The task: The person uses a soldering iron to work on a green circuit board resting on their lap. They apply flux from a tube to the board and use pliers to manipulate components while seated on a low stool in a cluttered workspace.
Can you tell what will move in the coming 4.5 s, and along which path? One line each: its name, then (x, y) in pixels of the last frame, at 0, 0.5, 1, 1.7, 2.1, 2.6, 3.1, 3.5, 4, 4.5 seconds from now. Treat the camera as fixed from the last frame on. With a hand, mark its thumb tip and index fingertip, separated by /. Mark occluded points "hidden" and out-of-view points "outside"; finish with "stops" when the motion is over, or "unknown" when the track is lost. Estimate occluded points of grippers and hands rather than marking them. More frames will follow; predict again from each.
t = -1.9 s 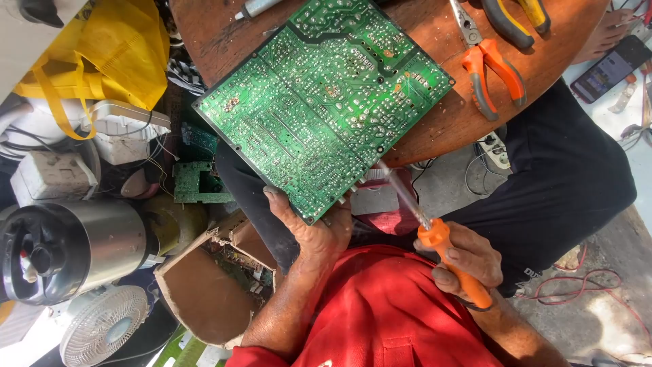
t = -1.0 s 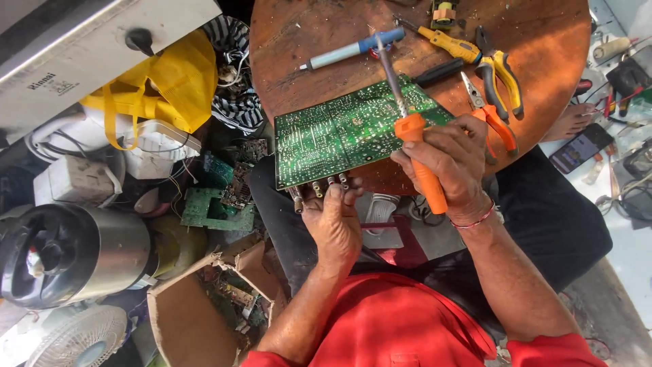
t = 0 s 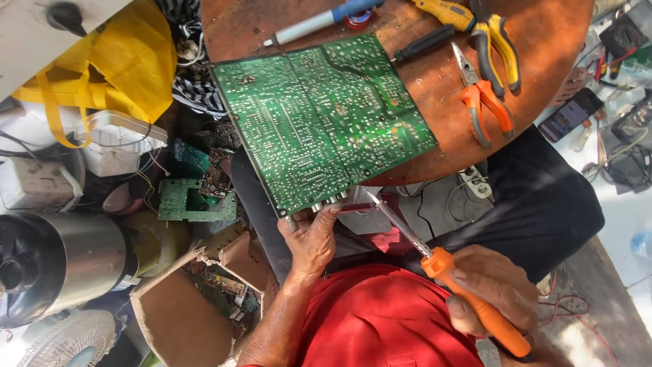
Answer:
green circuit board: (318, 120) (279, 131) (283, 129) (290, 129) (296, 127) (286, 128) (291, 127) (292, 126) (297, 125) (290, 127)
orange-handled soldering iron: (438, 264) (442, 265) (425, 260) (418, 259) (416, 259) (434, 251) (414, 266) (413, 265) (414, 267) (427, 244)
left hand: (336, 207)/(321, 219) (279, 221)/(325, 206) (283, 219)/(318, 210) (335, 218)/(315, 215) (337, 213)/(324, 210) (323, 224)/(317, 218) (336, 216)/(321, 213) (334, 214)/(317, 210) (339, 211)/(326, 205) (337, 220)/(326, 218)
right hand: (451, 301)/(459, 274) (452, 303)/(459, 275) (436, 290)/(440, 268) (428, 288)/(434, 267) (424, 285)/(430, 268) (433, 280)/(443, 264) (422, 294)/(429, 275) (420, 289)/(425, 274) (424, 295)/(428, 278) (454, 259)/(443, 245)

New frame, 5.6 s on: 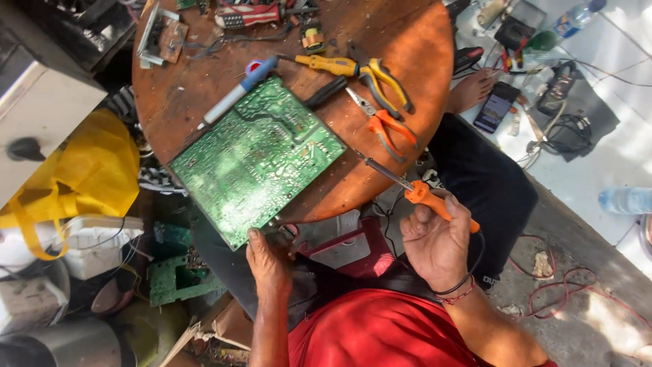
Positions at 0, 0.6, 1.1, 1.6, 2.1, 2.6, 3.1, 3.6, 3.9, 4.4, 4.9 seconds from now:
orange-handled soldering iron: (418, 192) (417, 196) (354, 231) (329, 218) (330, 238) (330, 244) (326, 242) (325, 242) (322, 244) stops
orange needle-nose pliers: (379, 120) (379, 120) (379, 120) (379, 120) (416, 155) (395, 204) (393, 192) (390, 191) (390, 191) (386, 196) (382, 206)
left hand: (250, 231)/(278, 238) (240, 238)/(272, 234) (362, 271)/(361, 259) (332, 248)/(337, 244) (328, 258)/(334, 247) (328, 265)/(328, 264) (326, 262)/(326, 263) (319, 258)/(328, 271) (315, 257)/(325, 272) (308, 255)/(324, 273) (305, 253)/(327, 265)
right hand: (448, 198)/(434, 196) (448, 203)/(434, 205) (355, 264)/(352, 249) (392, 169)/(409, 138) (426, 173)/(406, 155) (398, 219)/(395, 196) (395, 205)/(395, 183) (393, 208)/(390, 183) (392, 209)/(388, 183) (390, 212)/(385, 187) (387, 218)/(382, 191)

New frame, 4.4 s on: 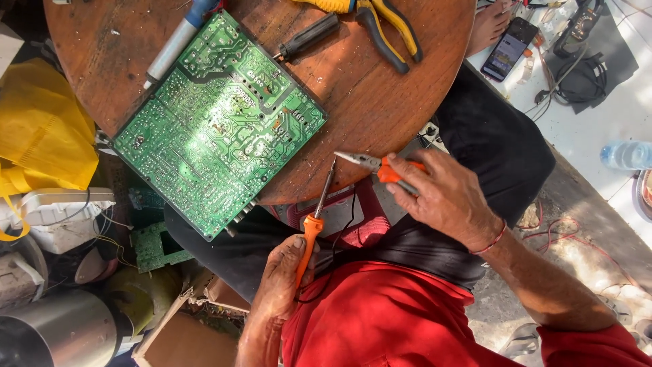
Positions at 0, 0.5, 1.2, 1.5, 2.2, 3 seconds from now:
orange needle-nose pliers: (388, 169) (383, 180) (383, 175) (381, 179) (385, 181) (380, 97)
left hand: (298, 236)/(317, 254) (295, 236)/(320, 246) (296, 239)/(319, 249) (299, 240)/(321, 249) (305, 243)/(314, 243) (298, 257)/(303, 241)
right hand: (392, 186)/(386, 159) (387, 193)/(384, 164) (385, 191)/(385, 160) (381, 193)/(382, 161) (389, 193)/(386, 163) (372, 118)/(395, 90)

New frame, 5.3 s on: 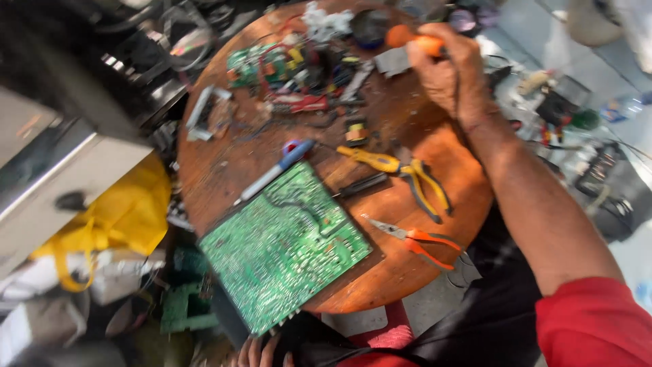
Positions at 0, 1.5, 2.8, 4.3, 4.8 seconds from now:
green circuit board: (283, 247) (283, 247) (281, 242) (287, 268) (294, 264)
orange-handled soldering iron: (401, 38) (445, 315) outside outside outside
left hand: (290, 351)/(279, 334) (272, 353)/(265, 339) (247, 308)/(251, 283) (241, 329)/(262, 318) (238, 317)/(264, 306)
right hand: (411, 44)/(418, 33) (464, 365)/(487, 363) outside outside outside

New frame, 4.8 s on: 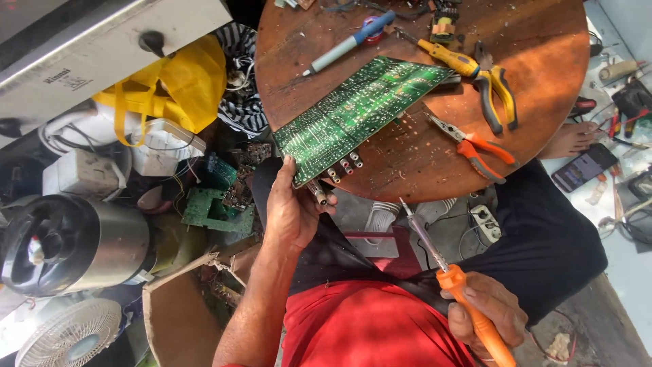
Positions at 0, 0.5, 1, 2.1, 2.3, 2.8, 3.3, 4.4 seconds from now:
green circuit board: (357, 117) (362, 125) (362, 131) (363, 138) stops
orange-handled soldering iron: (451, 278) (429, 259) (419, 248) (420, 244) (420, 244) (418, 246) (417, 248) (424, 231)
left hand: (290, 158)/(312, 163) (325, 181)/(322, 185) (319, 191)/(310, 184) (323, 197)/(326, 194) (323, 196)/(327, 196) (322, 196)/(328, 193) (323, 194)/(327, 196) (325, 194)/(327, 205)
right hand: (458, 306)/(469, 294) (432, 275)/(441, 267) (426, 266)/(434, 256) (431, 261)/(434, 249) (432, 259)/(434, 248) (429, 262)/(434, 253) (425, 267)/(434, 254) (438, 241)/(439, 232)

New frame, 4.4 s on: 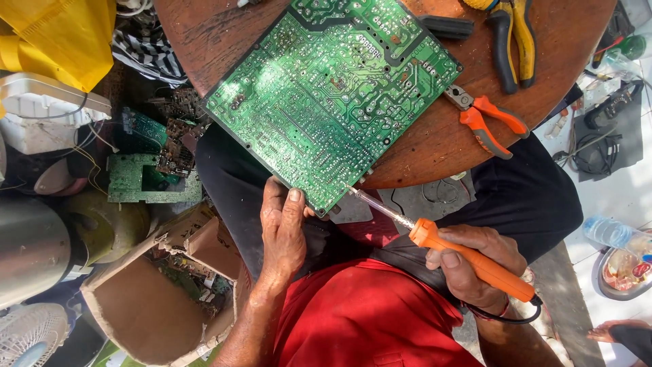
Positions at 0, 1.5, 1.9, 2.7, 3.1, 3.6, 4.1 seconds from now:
green circuit board: (331, 100) (331, 99) (329, 98) (330, 98) (328, 99) (346, 99) (349, 104)
orange-handled soldering iron: (425, 233) (406, 253) (420, 253) (417, 251) (433, 255) (446, 288) (444, 305)
left hand: (296, 191)/(298, 199) (298, 191)/(299, 195) (297, 192)/(302, 195) (298, 192)/(304, 197) (291, 190)/(290, 204) (253, 184)/(275, 171) (249, 185)/(269, 179)
right hand: (444, 248)/(443, 233) (413, 277)/(418, 266) (430, 279)/(436, 267) (432, 271)/(432, 258) (445, 284)/(453, 265) (460, 322)/(472, 303) (458, 338)/(463, 315)

